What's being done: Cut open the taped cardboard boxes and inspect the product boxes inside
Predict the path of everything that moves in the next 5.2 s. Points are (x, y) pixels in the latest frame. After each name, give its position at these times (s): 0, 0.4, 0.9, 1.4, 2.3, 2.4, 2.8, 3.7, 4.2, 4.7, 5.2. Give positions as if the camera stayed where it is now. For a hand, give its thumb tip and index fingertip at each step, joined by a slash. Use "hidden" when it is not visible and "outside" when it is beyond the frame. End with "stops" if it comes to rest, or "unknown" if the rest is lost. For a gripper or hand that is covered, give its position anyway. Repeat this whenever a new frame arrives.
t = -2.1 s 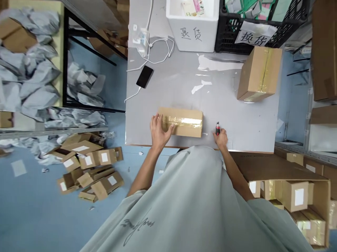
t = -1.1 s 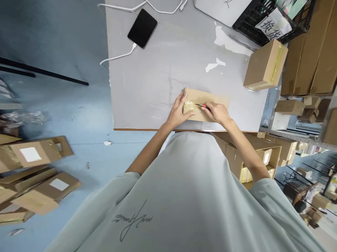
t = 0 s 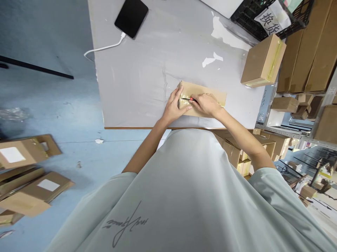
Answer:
long taped cardboard box: (203, 100) (204, 100) (203, 98) (204, 99) (204, 101) (203, 100) (201, 101) (220, 105) (225, 105) stops
red and black utility knife: (194, 101) (198, 101) (199, 100) (217, 103) (258, 107) (258, 106) (259, 107) (263, 111) (257, 109) (236, 109) (224, 111)
left hand: (192, 108)/(183, 87) (192, 108)/(183, 86) (192, 106)/(183, 86) (192, 107)/(182, 86) (192, 92)/(181, 86) (192, 92)/(181, 86) (190, 92)/(179, 87) (194, 97)/(188, 92) (210, 94)/(209, 90) (209, 97)/(210, 91) (210, 97)/(210, 91)
right hand: (190, 101)/(192, 101) (189, 101)/(192, 101) (188, 99)/(190, 99) (200, 102)/(198, 102) (229, 108)/(225, 109) (228, 108)/(225, 109) (229, 109)/(227, 109) (237, 107)/(236, 107) (239, 109)/(241, 105) (216, 114)/(213, 103) (213, 115)/(212, 103)

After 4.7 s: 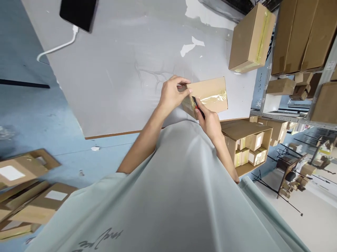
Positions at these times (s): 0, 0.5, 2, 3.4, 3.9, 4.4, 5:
long taped cardboard box: (205, 98) (205, 98) (208, 99) (205, 96) (204, 95) (205, 94) (192, 99)
red and black utility knife: (200, 109) (195, 108) (220, 113) (225, 97) (225, 102) (225, 106) (213, 102)
left hand: (190, 91)/(190, 84) (191, 91)/(190, 84) (198, 90)/(198, 81) (223, 99)/(222, 91) (223, 98)/(222, 90) (223, 98)/(221, 92) (191, 106)/(187, 95)
right hand: (197, 110)/(195, 98) (195, 112)/(193, 98) (220, 117)/(218, 103) (227, 98)/(223, 85) (226, 100)/(223, 86) (229, 110)/(222, 99) (212, 93)/(208, 97)

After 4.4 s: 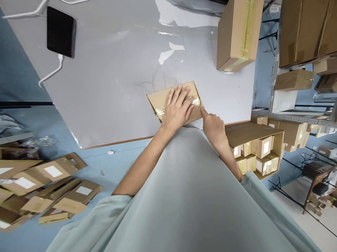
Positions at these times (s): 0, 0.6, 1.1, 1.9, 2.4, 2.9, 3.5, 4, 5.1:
long taped cardboard box: (175, 104) (159, 111) (165, 110) (168, 107) (168, 106) (170, 105) (172, 105) (168, 106) (180, 110)
red and black utility knife: (204, 114) (199, 109) (199, 115) (160, 115) (158, 112) (155, 108) (209, 100) (220, 98) (206, 112)
left hand: (196, 106)/(197, 98) (157, 119)/(154, 106) (133, 122)/(136, 109) (151, 118)/(148, 103) (153, 118)/(148, 102) (152, 117)/(147, 102) (151, 117)/(146, 101) (145, 118)/(139, 103) (153, 103)/(156, 99)
right hand: (208, 119)/(202, 106) (195, 99)/(194, 103) (195, 108)/(196, 112) (155, 117)/(157, 111) (163, 114)/(144, 108) (156, 112)/(152, 110) (209, 104)/(196, 100) (217, 101)/(214, 96) (200, 111)/(202, 114)

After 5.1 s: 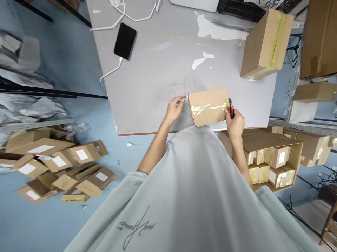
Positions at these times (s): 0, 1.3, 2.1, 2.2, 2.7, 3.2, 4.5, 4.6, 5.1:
red and black utility knife: (232, 111) (191, 109) (193, 113) (195, 116) (201, 131) (239, 121) hidden hidden (236, 121)
left hand: (185, 100)/(187, 97) (192, 98)/(193, 95) (193, 102)/(196, 99) (194, 103)/(197, 99) (194, 102)/(196, 99) (228, 114)/(228, 103) (224, 116)/(223, 107) (224, 116)/(223, 107) (221, 114)/(221, 104)
right hand: (226, 110)/(227, 114) (194, 120)/(194, 108) (194, 124)/(195, 113) (195, 125)/(195, 114) (201, 137)/(198, 127) (237, 121)/(238, 111) (228, 117)/(226, 106) (229, 119)/(226, 109) (233, 121)/(236, 111)

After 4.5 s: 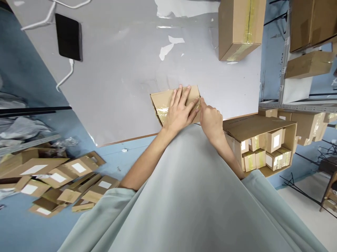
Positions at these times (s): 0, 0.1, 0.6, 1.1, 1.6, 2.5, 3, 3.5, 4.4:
long taped cardboard box: (176, 106) (176, 107) (177, 105) (164, 109) (164, 111) (174, 102) (176, 102) (181, 109) (178, 109)
red and black utility knife: hidden hidden (215, 114) (216, 100) stops
left hand: (200, 111)/(199, 100) (200, 111)/(199, 100) (194, 110)/(194, 97) (148, 112)/(134, 97) (132, 110)/(131, 104) (161, 120)/(161, 118) (170, 129)/(174, 125) (169, 125)/(166, 115) (185, 111)/(188, 105)
right hand: (205, 111)/(202, 99) (205, 113)/(202, 102) (211, 114)/(215, 103) (214, 104)/(218, 98) (193, 100)/(190, 105) (191, 86)/(192, 73) (186, 95)/(186, 74) (210, 108)/(206, 95) (206, 113)/(206, 100)

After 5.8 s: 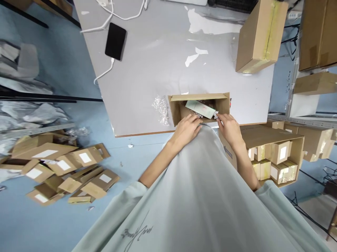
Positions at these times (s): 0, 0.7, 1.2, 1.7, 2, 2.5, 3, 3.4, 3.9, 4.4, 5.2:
green and pink product box: (201, 109) (197, 107) (195, 109) (197, 102) (194, 101) (209, 87) (213, 77) (238, 70) (250, 76) (253, 77) (260, 79)
left hand: (201, 125)/(203, 124) (197, 122)/(199, 123) (185, 116)/(185, 100) (182, 121)/(168, 93) (179, 121)/(165, 98) (187, 111)/(204, 114) (223, 107)/(208, 107) (241, 107)/(214, 97) (242, 116)/(218, 101) (235, 122)/(221, 110) (235, 116)/(236, 105)
right hand: (218, 119)/(214, 115) (204, 112)/(203, 108) (209, 118)/(206, 107) (224, 114)/(235, 90) (241, 107)/(240, 94) (260, 28)/(228, 41) (245, 33)/(224, 25) (264, 41)/outside (304, 24)/outside (288, 39)/(271, 4) (321, 37)/(283, 13)

